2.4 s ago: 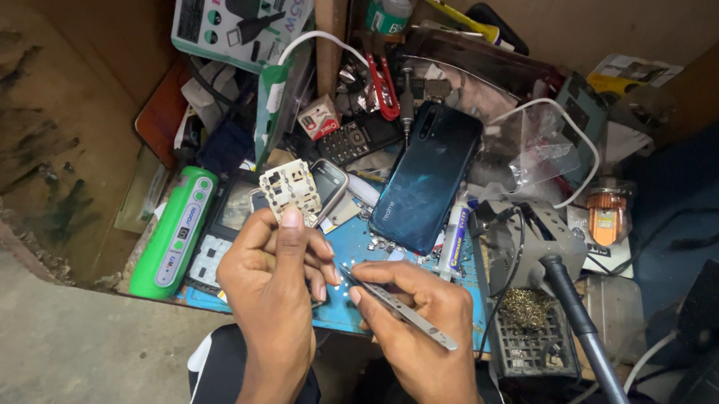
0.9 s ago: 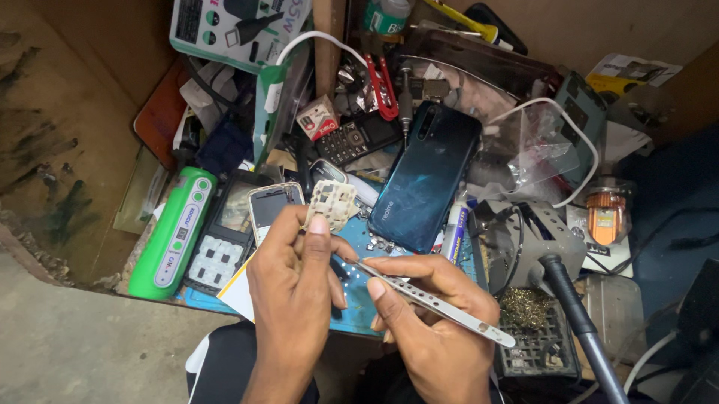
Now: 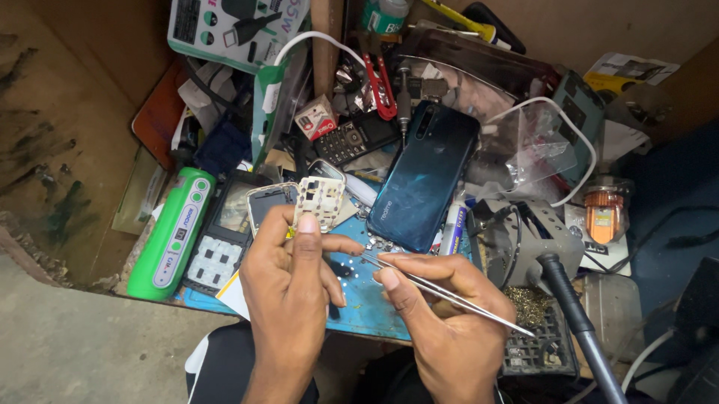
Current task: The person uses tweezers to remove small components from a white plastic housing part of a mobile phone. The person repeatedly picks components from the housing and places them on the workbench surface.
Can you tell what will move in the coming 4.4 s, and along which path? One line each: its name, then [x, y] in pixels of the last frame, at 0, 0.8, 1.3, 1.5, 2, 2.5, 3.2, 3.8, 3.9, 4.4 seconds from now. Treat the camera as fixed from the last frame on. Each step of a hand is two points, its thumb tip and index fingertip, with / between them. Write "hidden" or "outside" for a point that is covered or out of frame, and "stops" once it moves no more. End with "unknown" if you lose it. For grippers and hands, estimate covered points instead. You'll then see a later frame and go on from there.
white plastic keypad housing part: [319, 203] [321, 203] [322, 202] [306, 199] [286, 199] [283, 199] [290, 198] [310, 201] [313, 200] [317, 203]
metal tweezers: [446, 294] [449, 291] [450, 291] [443, 298] [400, 307] [403, 302] [420, 293] [439, 277] [444, 273] [447, 273]
left hand: [308, 214]/[327, 228] [310, 217]/[326, 232] [309, 218]/[328, 230] [295, 214]/[313, 227] [278, 215]/[301, 224] [273, 215]/[296, 227] [281, 215]/[302, 228] [304, 218]/[322, 222] [304, 218]/[325, 221] [303, 222]/[329, 221]
right hand: [390, 275]/[396, 266] [392, 273]/[400, 263] [395, 271]/[400, 264] [384, 280]/[387, 269] [353, 297]/[354, 272] [360, 293]/[359, 267] [367, 287]/[370, 275] [383, 280]/[397, 262] [387, 279]/[406, 256] [391, 278]/[411, 259]

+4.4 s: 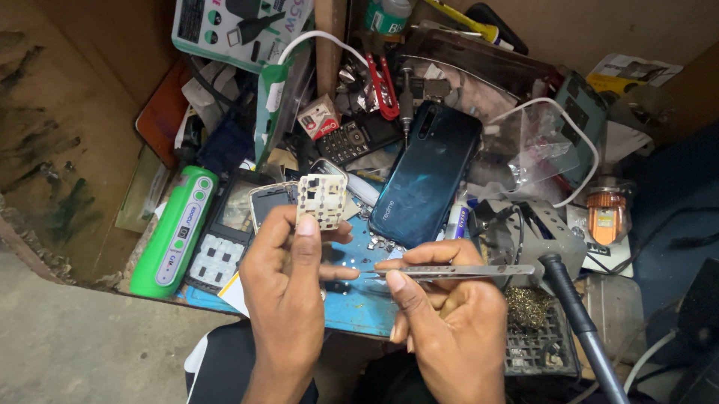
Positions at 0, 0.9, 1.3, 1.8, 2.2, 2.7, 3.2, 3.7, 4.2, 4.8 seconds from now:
white plastic keypad housing part: [321, 201] [332, 202] [381, 221] [394, 229] [368, 221] [353, 218] [375, 230] [403, 250] [404, 239] [396, 242]
metal tweezers: [449, 272] [467, 274] [469, 270] [473, 267] [472, 268] [475, 298] [494, 302] [491, 300] [487, 292] [475, 291]
left hand: [307, 219]/[333, 219] [317, 219]/[342, 221] [362, 240]/[375, 279] [380, 250]/[388, 280] [366, 243]/[365, 271] [350, 238]/[356, 262] [369, 248]/[375, 273] [396, 271]/[394, 288] [385, 252]/[389, 237] [380, 248]/[389, 246]
right hand: [394, 276]/[414, 257] [411, 266]/[425, 259] [410, 265]/[407, 254] [418, 262]/[412, 264] [415, 262]/[409, 260] [418, 278]/[429, 262] [440, 272]/[451, 264] [438, 272]/[451, 260] [437, 267]/[446, 252] [425, 270]/[437, 255]

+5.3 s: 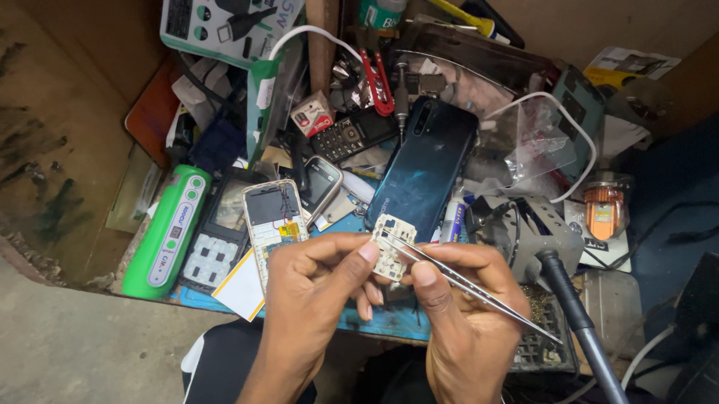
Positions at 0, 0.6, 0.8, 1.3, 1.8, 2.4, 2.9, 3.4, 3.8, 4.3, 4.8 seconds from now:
white plastic keypad housing part: [392, 247] [395, 248] [394, 248] [388, 251] [389, 253] [387, 252] [391, 257] [395, 259] [396, 260] [357, 234] [330, 220]
metal tweezers: [473, 290] [474, 289] [474, 289] [471, 293] [474, 290] [471, 291] [473, 286] [474, 285] [477, 285] [476, 286] [434, 285]
left hand: [371, 251]/[387, 248] [375, 250]/[387, 239] [374, 251]/[386, 240] [366, 243]/[383, 249] [370, 248]/[379, 238] [369, 246]/[377, 242] [372, 249]/[381, 244] [375, 252]/[384, 243] [376, 252]/[386, 244] [337, 229]/[343, 227] [309, 217]/[317, 216]
right hand: [419, 267]/[431, 252] [421, 268]/[430, 253] [422, 268]/[431, 253] [420, 271]/[428, 256] [424, 270]/[434, 255] [424, 271]/[432, 258] [425, 269]/[433, 255] [428, 269]/[436, 255] [426, 268]/[435, 258] [422, 266]/[430, 259] [377, 277]/[380, 275]

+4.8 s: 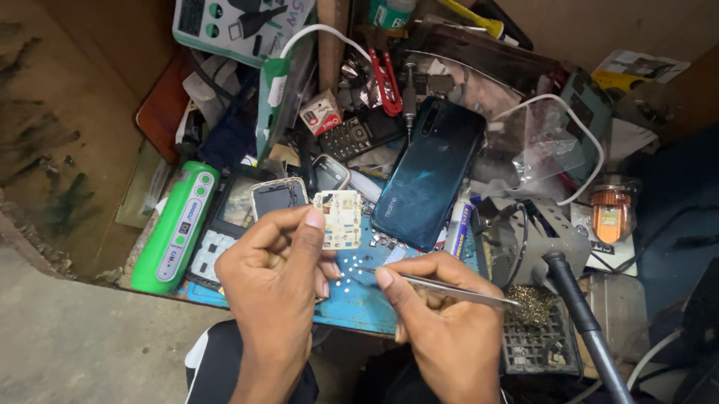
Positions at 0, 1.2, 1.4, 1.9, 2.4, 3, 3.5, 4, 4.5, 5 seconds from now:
white plastic keypad housing part: [338, 219] [343, 221] [345, 221] [373, 231] [402, 235] [402, 236] [418, 231] [431, 228] [411, 234] [396, 240]
metal tweezers: [440, 286] [427, 292] [443, 292] [468, 294] [485, 297] [485, 298] [501, 301] [512, 304] [494, 297] [478, 293]
left hand: [317, 216]/[325, 215] [323, 219]/[330, 218] [326, 219]/[333, 219] [350, 230]/[357, 225] [337, 225]/[330, 199] [325, 220]/[344, 210] [352, 232]/[348, 215] [357, 240]/[359, 220] [346, 218]/[366, 213] [378, 256]/[386, 248]
right hand: [383, 277]/[386, 275] [383, 290]/[388, 279] [388, 281]/[393, 279] [400, 267]/[402, 250] [419, 265]/[411, 263] [421, 265]/[411, 266] [434, 266]/[426, 264] [445, 262]/[439, 259] [427, 267]/[420, 263] [416, 269]/[404, 266]

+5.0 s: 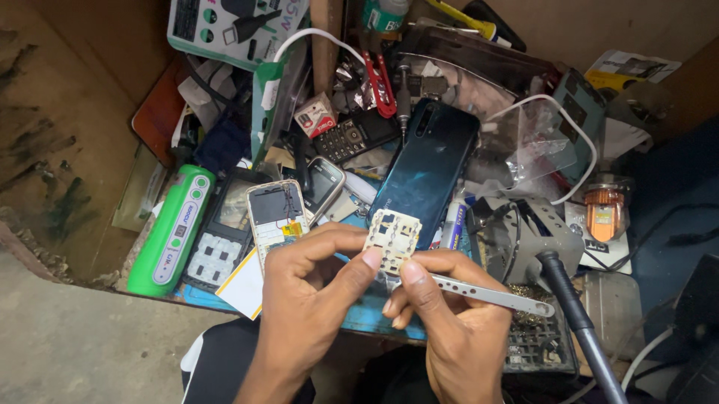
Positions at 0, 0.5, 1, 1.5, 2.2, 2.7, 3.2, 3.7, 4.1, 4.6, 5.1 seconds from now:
white plastic keypad housing part: [392, 241] [361, 220] [397, 244] [395, 248] [396, 246] [397, 251] stops
left hand: [374, 257]/[382, 249] [350, 237]/[357, 237] [380, 255]/[388, 237] [386, 254]/[396, 242] [378, 252]/[391, 248] [378, 253]/[386, 245] [378, 252]/[390, 254] [377, 250]/[388, 250] [377, 250]/[391, 251] [376, 251]/[387, 249] [375, 249]/[385, 249]
right hand: [412, 270]/[400, 267] [432, 269]/[437, 253] [421, 272]/[429, 251] [418, 270]/[425, 251] [422, 271]/[427, 254] [427, 270]/[432, 254] [425, 271]/[431, 255] [427, 274]/[433, 256] [426, 274]/[431, 255] [426, 273]/[429, 255] [419, 274]/[427, 257]

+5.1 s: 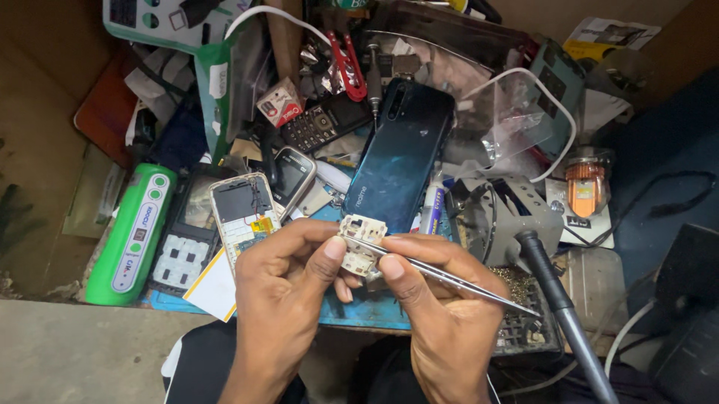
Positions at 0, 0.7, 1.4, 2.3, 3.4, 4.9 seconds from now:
left hand: [342, 241]/[354, 240] [340, 241]/[353, 243] [342, 240]/[353, 240] [341, 242]/[356, 243] [339, 242]/[354, 239] [327, 243]/[355, 257]
right hand: [389, 264]/[396, 246] [388, 268]/[394, 246] [388, 267]/[394, 246] [385, 267]/[392, 251] [388, 269]/[394, 249] [386, 273]/[393, 262]

